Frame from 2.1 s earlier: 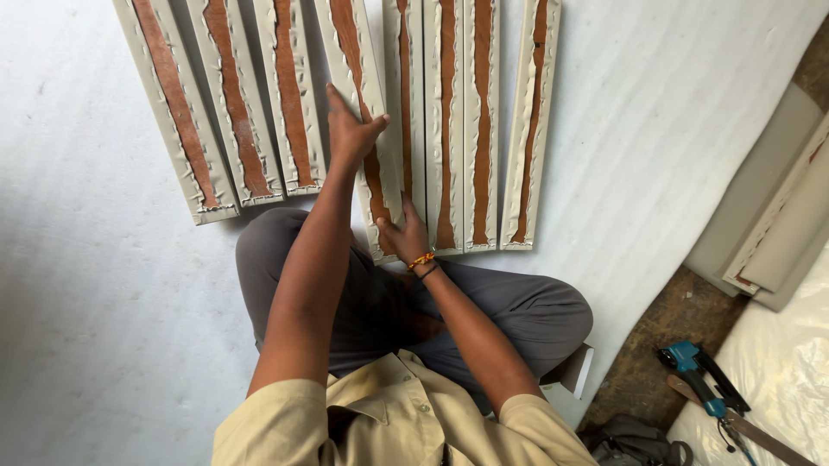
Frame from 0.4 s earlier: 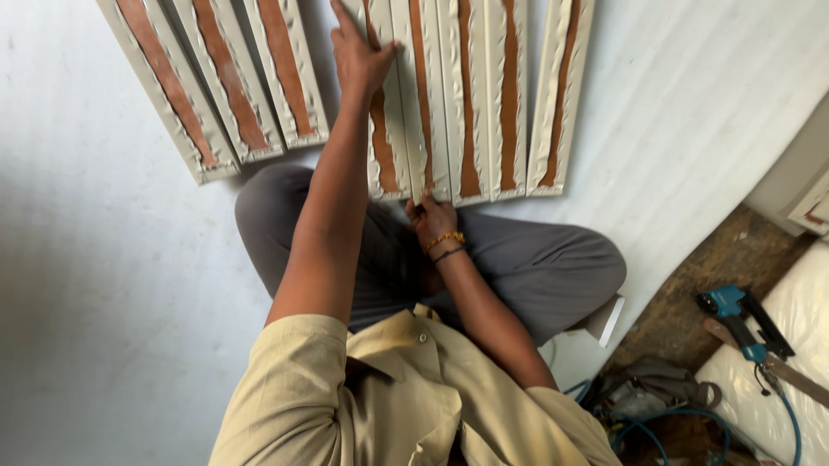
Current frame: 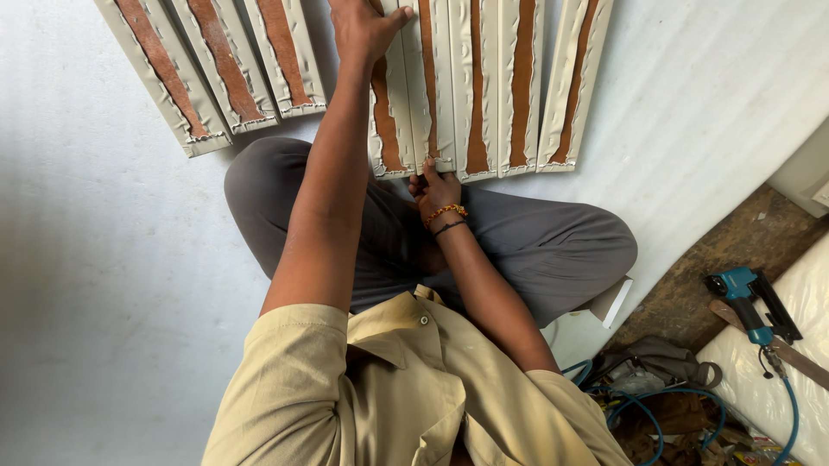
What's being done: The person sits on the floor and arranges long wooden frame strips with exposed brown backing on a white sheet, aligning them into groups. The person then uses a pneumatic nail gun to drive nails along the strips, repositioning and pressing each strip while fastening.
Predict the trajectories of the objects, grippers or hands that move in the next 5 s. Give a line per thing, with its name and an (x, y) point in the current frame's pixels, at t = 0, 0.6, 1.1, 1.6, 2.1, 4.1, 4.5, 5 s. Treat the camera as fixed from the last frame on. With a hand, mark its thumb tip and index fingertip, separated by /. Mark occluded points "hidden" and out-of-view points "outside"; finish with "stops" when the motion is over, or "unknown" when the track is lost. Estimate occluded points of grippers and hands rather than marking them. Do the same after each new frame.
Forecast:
cream-wrapped wooden strip with wide brown backing: (381, 71) (382, 65) (384, 22) outside outside (393, 80) (388, 50) (388, 53)
cream-wrapped wooden strip with narrow brown backing: (429, 67) (428, 61) (433, 23) outside outside (442, 77) (440, 54) (440, 59)
right hand: (428, 148)/(426, 152) (425, 149)/(420, 154) (443, 158)/(435, 163) (421, 63)/(434, 27) (424, 56)/(441, 8) (436, 186)/(442, 184) (436, 153)/(433, 149) (432, 151)/(432, 148)

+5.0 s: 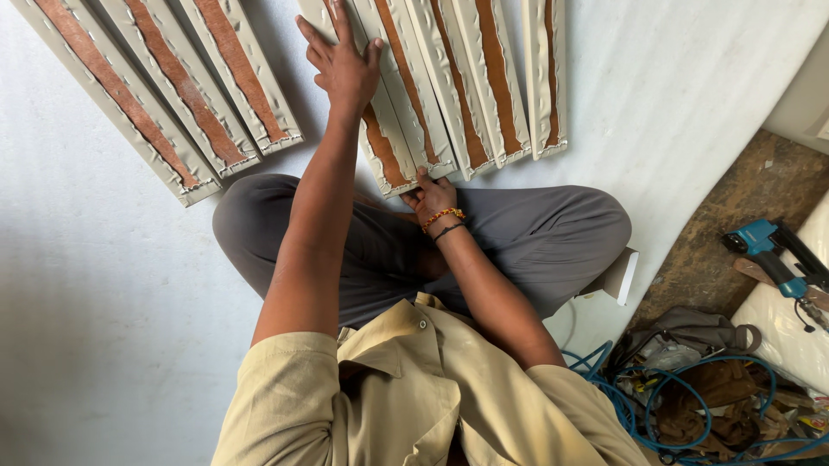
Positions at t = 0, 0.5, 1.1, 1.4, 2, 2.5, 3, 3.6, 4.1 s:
cream-wrapped wooden strip with wide brown backing: (356, 75) (356, 74) (350, 60) (345, 59) (330, 20) (330, 20) (330, 20) (330, 20) (345, 40)
cream-wrapped wooden strip with narrow brown backing: (404, 71) (404, 70) (406, 53) (408, 12) stops
bunch of three cream-wrapped wooden strips: (496, 71) (496, 71) (496, 71) (496, 71) (498, 21) (537, 5) outside outside (602, 9)
left hand: (392, 25)/outside (396, 33)/outside (395, 56)/outside (394, 60)/outside (469, 89)/(430, 52) (463, 73)/(437, 48) (530, 48)/(502, 17) (549, 47)/(523, 4) (376, 55)/(320, 26)
right hand: (418, 159)/(418, 156) (413, 160)/(416, 155) (423, 158)/(421, 155) (426, 171)/(427, 174) (515, 55)/(572, 19) (513, 60)/(527, 23) (573, 39)/outside (615, 32)/(622, 11) (505, 9)/outside

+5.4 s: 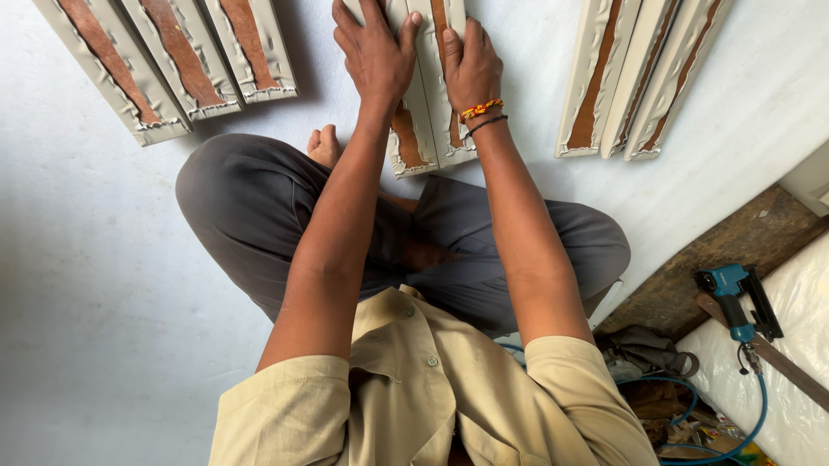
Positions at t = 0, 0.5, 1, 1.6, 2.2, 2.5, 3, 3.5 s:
cream-wrapped wooden strip with wide brown backing: (391, 71) (385, 53) (373, 40) (378, 43) (373, 51) (369, 48) (369, 48) (377, 56)
cream-wrapped wooden strip with narrow brown backing: (444, 65) (440, 50) (433, 34) (445, 27) (443, 46) (444, 51) (443, 51) (451, 55)
left hand: outside (371, 33)/outside (362, 63)/(431, 28) (379, 66)/(430, 25) (374, 82)/(429, 32) (371, 85)/(423, 33) (369, 89)/(426, 32) (376, 89)/(421, 28)
right hand: (440, 14)/(458, 6) (435, 16)/outside (435, 16)/outside outside (486, 119)/(515, 104) (444, 167)/(496, 134) (468, 128)/(502, 103) (455, 46)/(466, 24)

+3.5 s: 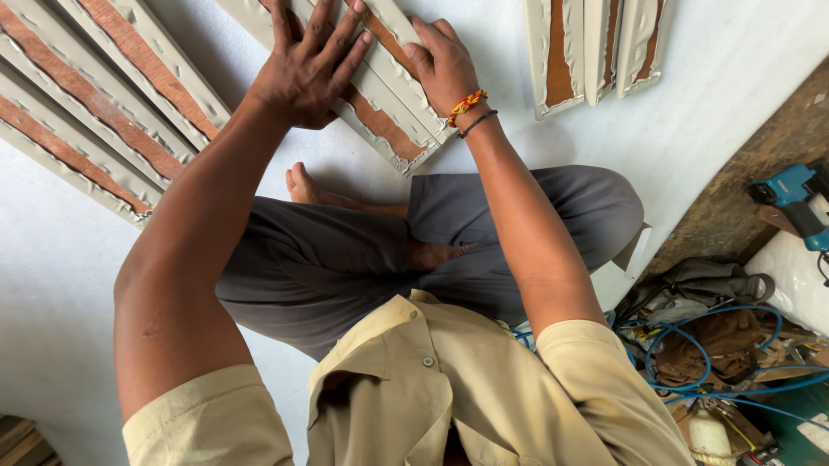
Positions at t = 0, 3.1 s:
cream-wrapped wooden strip with wide brown backing: (333, 75) (403, 123)
cream-wrapped wooden strip with narrow brown backing: (399, 54) (455, 92)
left hand: (345, 105)/(366, 32) (336, 232)/(276, 193)
right hand: (405, 39)/(410, 11) (806, 222)/outside

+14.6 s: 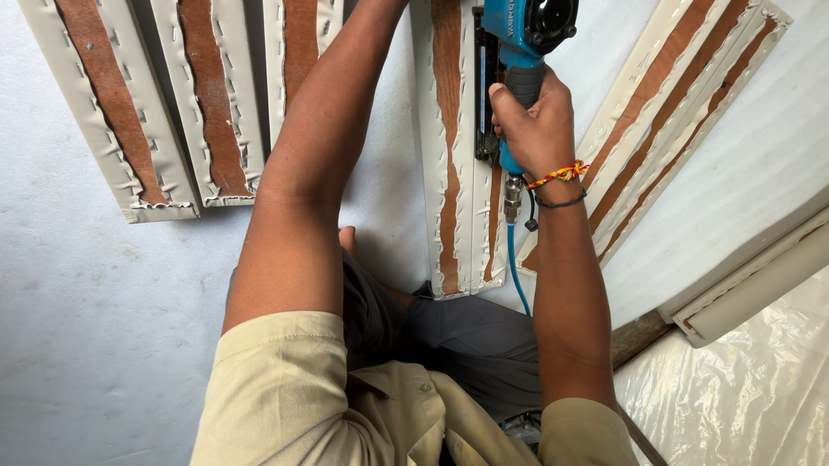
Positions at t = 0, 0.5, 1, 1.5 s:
cream-wrapped wooden strip with wide brown backing: hidden hidden (449, 128) (488, 132)
cream-wrapped wooden strip with narrow brown backing: hidden hidden (501, 123) (554, 136)
teal pneumatic nail gun: (521, 65) (609, 56) (569, 28) (613, 48)
right hand: (495, 85)/(504, 85) (577, 70)/(617, 46) (534, 49)/(582, 33) (614, 46)/(624, 29)

